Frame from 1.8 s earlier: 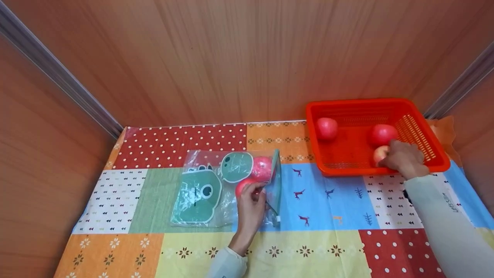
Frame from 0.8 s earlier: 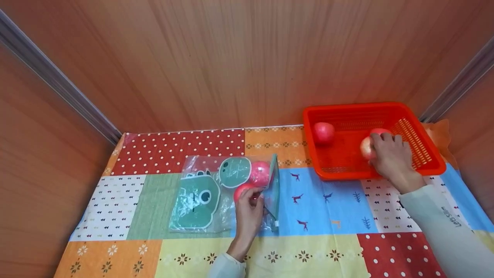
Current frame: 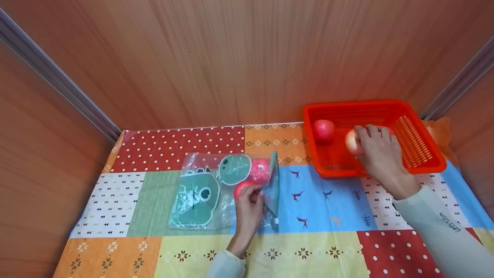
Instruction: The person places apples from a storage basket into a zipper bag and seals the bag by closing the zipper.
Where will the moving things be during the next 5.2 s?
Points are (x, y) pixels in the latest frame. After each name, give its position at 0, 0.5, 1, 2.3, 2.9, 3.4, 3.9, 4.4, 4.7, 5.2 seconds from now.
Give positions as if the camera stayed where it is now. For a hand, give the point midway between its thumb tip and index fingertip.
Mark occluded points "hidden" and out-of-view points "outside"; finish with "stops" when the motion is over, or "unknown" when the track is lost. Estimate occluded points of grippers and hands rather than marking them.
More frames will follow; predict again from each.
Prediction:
yellow-red apple: (356, 142) (342, 144) (324, 152) (287, 185) (277, 186) (270, 185) (264, 189) stops
right hand: (353, 142) (339, 146) (322, 154) (281, 187) (271, 188) (266, 186) (260, 189) (258, 189) (262, 189) (280, 178)

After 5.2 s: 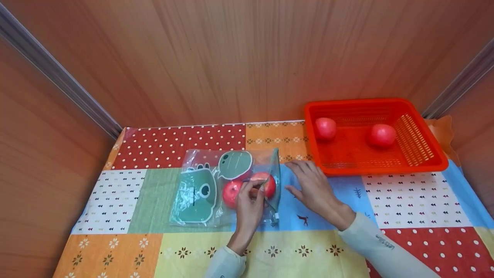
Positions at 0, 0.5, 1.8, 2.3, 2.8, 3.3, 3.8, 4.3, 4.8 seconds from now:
red apple: (325, 128) (325, 128) (325, 128) (325, 128) (324, 128) (324, 130) (325, 136) stops
right hand: (281, 175) (316, 147) (327, 130) (327, 130) (322, 132) (321, 132) (321, 136) stops

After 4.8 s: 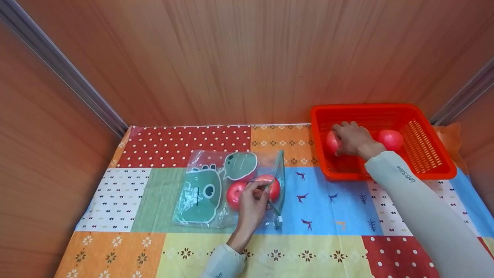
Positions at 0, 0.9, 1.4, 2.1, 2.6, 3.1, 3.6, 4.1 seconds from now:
red apple: (334, 141) (336, 143) (335, 144) (321, 149) (305, 164) (296, 176) (291, 182) (285, 184)
right hand: (330, 142) (331, 145) (330, 146) (317, 153) (301, 166) (291, 178) (285, 182) (279, 184)

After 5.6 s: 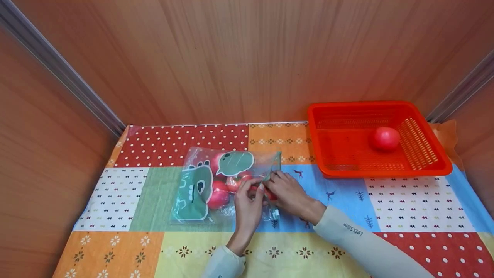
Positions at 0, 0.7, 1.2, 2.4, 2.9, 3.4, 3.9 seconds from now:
right hand: (258, 191) (261, 191) (279, 182) (365, 142) (380, 134) (383, 134) (381, 140)

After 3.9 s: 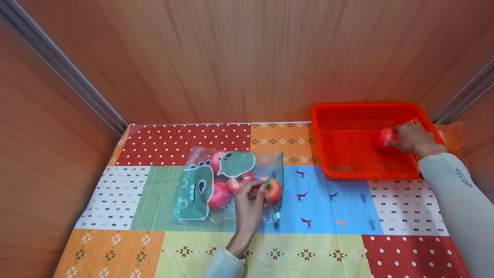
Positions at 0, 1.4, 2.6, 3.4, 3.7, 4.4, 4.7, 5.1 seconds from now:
red apple: (389, 138) (383, 153) (362, 146) (342, 146) (333, 150) (308, 166) (298, 176) (292, 185)
right hand: (385, 141) (379, 152) (353, 149) (336, 151) (327, 156) (302, 173) (293, 182) (287, 190)

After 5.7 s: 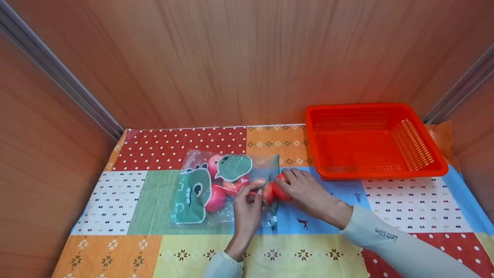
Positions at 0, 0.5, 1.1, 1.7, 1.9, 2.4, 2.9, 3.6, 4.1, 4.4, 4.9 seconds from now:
red apple: (283, 188) (277, 188) (272, 188) (263, 185) (262, 184) (260, 183) stops
left hand: (260, 188) (261, 186) (258, 188) (258, 187) (258, 187) (256, 187) (257, 188) (259, 189) (261, 192) (263, 196) (270, 220)
right hand: (277, 192) (272, 193) (267, 194) (257, 188) (258, 187) (253, 185) (261, 184) (275, 162) (271, 161) stops

